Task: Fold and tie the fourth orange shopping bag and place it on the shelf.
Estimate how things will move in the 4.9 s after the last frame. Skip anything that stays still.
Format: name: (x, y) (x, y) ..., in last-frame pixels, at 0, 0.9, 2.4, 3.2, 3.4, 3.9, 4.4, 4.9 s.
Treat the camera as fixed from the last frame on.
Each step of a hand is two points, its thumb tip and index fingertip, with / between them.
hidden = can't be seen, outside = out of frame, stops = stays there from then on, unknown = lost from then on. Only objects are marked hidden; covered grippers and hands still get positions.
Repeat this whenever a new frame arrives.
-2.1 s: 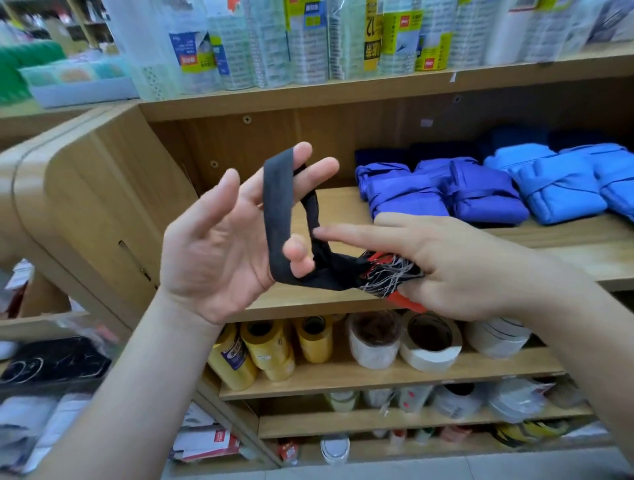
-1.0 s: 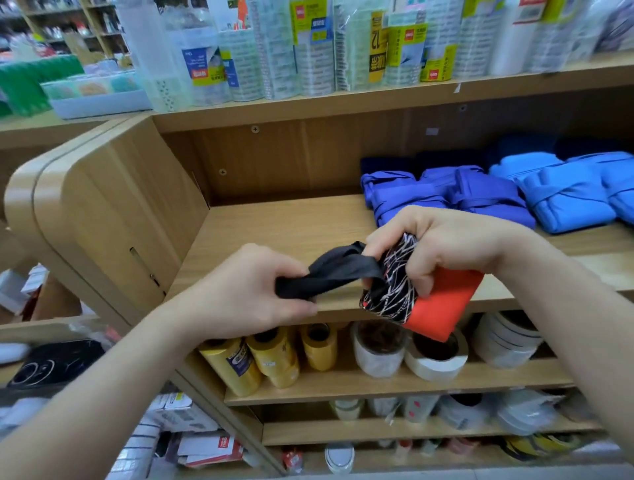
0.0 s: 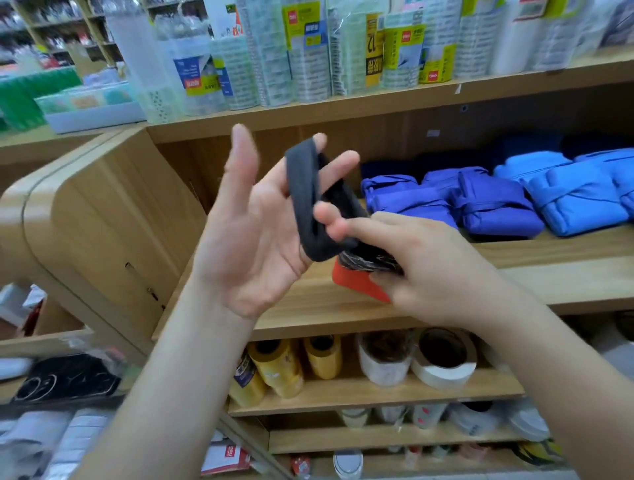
orange shopping bag with black handles: (367, 272) (412, 315) (362, 250) (377, 245) (379, 261) (368, 235) (374, 212) (380, 210)
left hand: (242, 127)/(339, 149) (311, 182)/(353, 172) (316, 242)/(326, 227) (358, 247)/(329, 202) (363, 261)/(359, 195) (361, 244)/(340, 220) (376, 263)/(346, 212) (368, 242)/(349, 237)
right hand: (358, 272)/(328, 225) (396, 314)/(355, 203) (360, 239)/(386, 196) (370, 215)/(373, 202) (360, 231)/(363, 226) (387, 201)/(385, 192) (390, 200)/(371, 212) (369, 223)/(364, 214)

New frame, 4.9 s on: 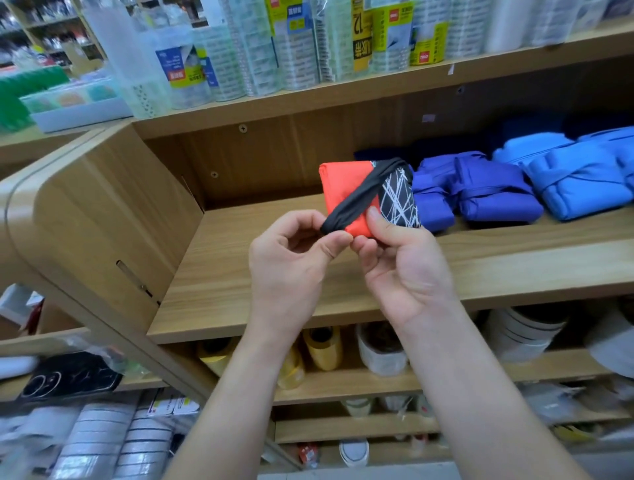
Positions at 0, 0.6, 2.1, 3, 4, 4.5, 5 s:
orange shopping bag with black handles: (369, 198) (369, 201) (360, 247) (387, 266) outside outside outside
left hand: (356, 232)/(337, 227) (346, 258)/(349, 256) (366, 258)/(330, 202) (389, 277)/(361, 228) outside outside outside
right hand: (358, 212)/(354, 203) (363, 220)/(396, 216) (358, 276)/(391, 241) (419, 295)/(442, 301) outside outside outside

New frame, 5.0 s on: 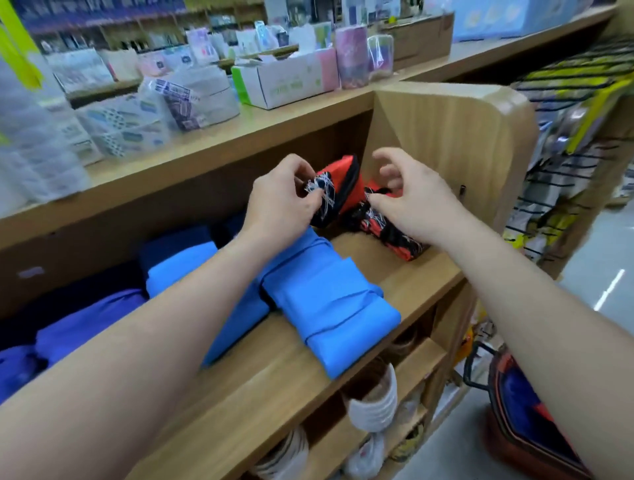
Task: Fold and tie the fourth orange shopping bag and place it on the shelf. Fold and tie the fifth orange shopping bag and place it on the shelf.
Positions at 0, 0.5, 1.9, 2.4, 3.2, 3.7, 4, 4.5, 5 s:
orange shopping bag with black handles: (335, 190) (335, 182) (302, 210) stops
left hand: (319, 186)/(312, 177) (324, 231)/(309, 220) (322, 221)/(303, 209) (315, 211)/(311, 202) (303, 203)/(297, 193) (374, 333)/(362, 273) (385, 310)/(370, 265) (577, 385)/(598, 379) (572, 402)/(583, 410)
right hand: (371, 196)/(369, 156) (330, 171)/(343, 150) (343, 187)/(339, 177) (364, 211)/(362, 198) (387, 206)/(386, 193) (368, 311)/(360, 292) (449, 288)/(427, 279) outside outside

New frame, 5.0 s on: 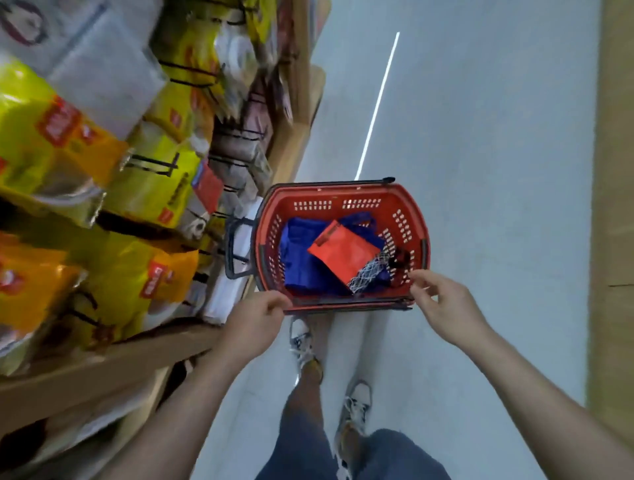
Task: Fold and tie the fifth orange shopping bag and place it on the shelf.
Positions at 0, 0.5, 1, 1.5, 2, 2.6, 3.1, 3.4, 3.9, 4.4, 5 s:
orange shopping bag with black handles: (349, 255) (349, 255) (331, 234) (321, 220) (246, 333) hidden hidden hidden hidden hidden hidden
left hand: (277, 305)/(292, 304) (325, 286)/(340, 269) (332, 229)/(326, 235) (230, 136)/(237, 177) outside unknown
right hand: (411, 290)/(405, 278) (367, 283)/(365, 269) (370, 272)/(357, 233) (453, 126)/(412, 144) (308, 195)/(289, 189) unknown

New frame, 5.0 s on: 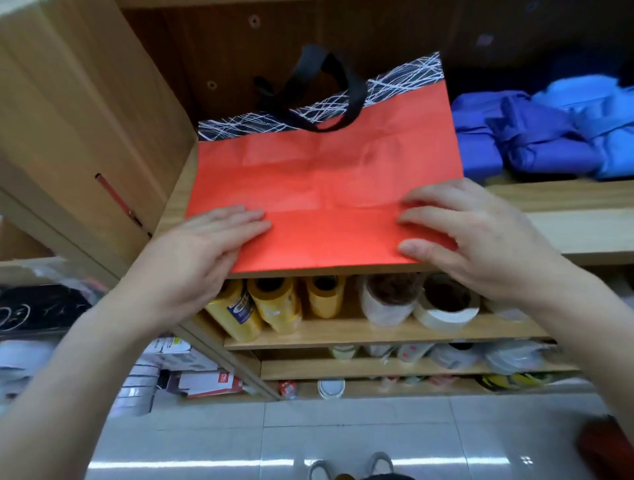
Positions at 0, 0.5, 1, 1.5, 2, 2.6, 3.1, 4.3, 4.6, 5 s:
orange shopping bag with black handles: (325, 178) (329, 193) (332, 214) (314, 205) (333, 217) (342, 230) (317, 253) (310, 193) (315, 197) (325, 214)
left hand: (242, 248)/(269, 226) (231, 258)/(238, 253) (293, 217)/(331, 141) (244, 262)/(275, 206) (243, 219)/(220, 196) (264, 250)/(275, 221) (309, 227)/(331, 213) (302, 223)/(264, 175) (302, 225)/(305, 195) (305, 303)/(308, 214)
right hand: (399, 246)/(399, 218) (464, 216)/(451, 221) (423, 217)/(415, 197) (399, 237)/(407, 222) (445, 200)/(449, 197) (427, 192)/(444, 156) (375, 124)/(368, 28) (324, 219)/(342, 147) (319, 212)/(348, 133) (329, 157)/(320, 142)

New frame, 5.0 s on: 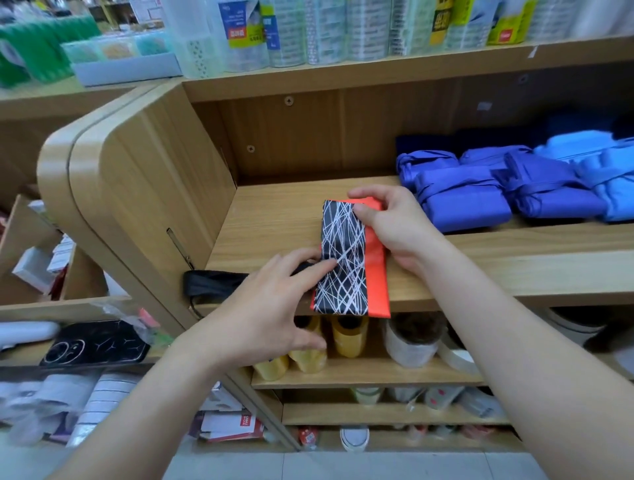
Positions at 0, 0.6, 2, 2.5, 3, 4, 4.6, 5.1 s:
orange shopping bag with black handles: (352, 257) (335, 239) (368, 254) (428, 252) (462, 238) (448, 288) (496, 308) (437, 278)
left hand: (336, 339)/(337, 257) (330, 240)/(302, 245) (288, 286)/(298, 273) (406, 313)/(381, 273) (370, 306)/(374, 304) (322, 218)/(346, 155) (353, 211)/(337, 246) (325, 131)/(395, 145)
right hand: (353, 207)/(346, 195) (359, 175)/(336, 208) (352, 262)/(377, 241) (402, 250)/(430, 244) (435, 239)/(480, 236) (407, 263)/(389, 266) (437, 281)/(415, 292) (393, 265)/(347, 217)

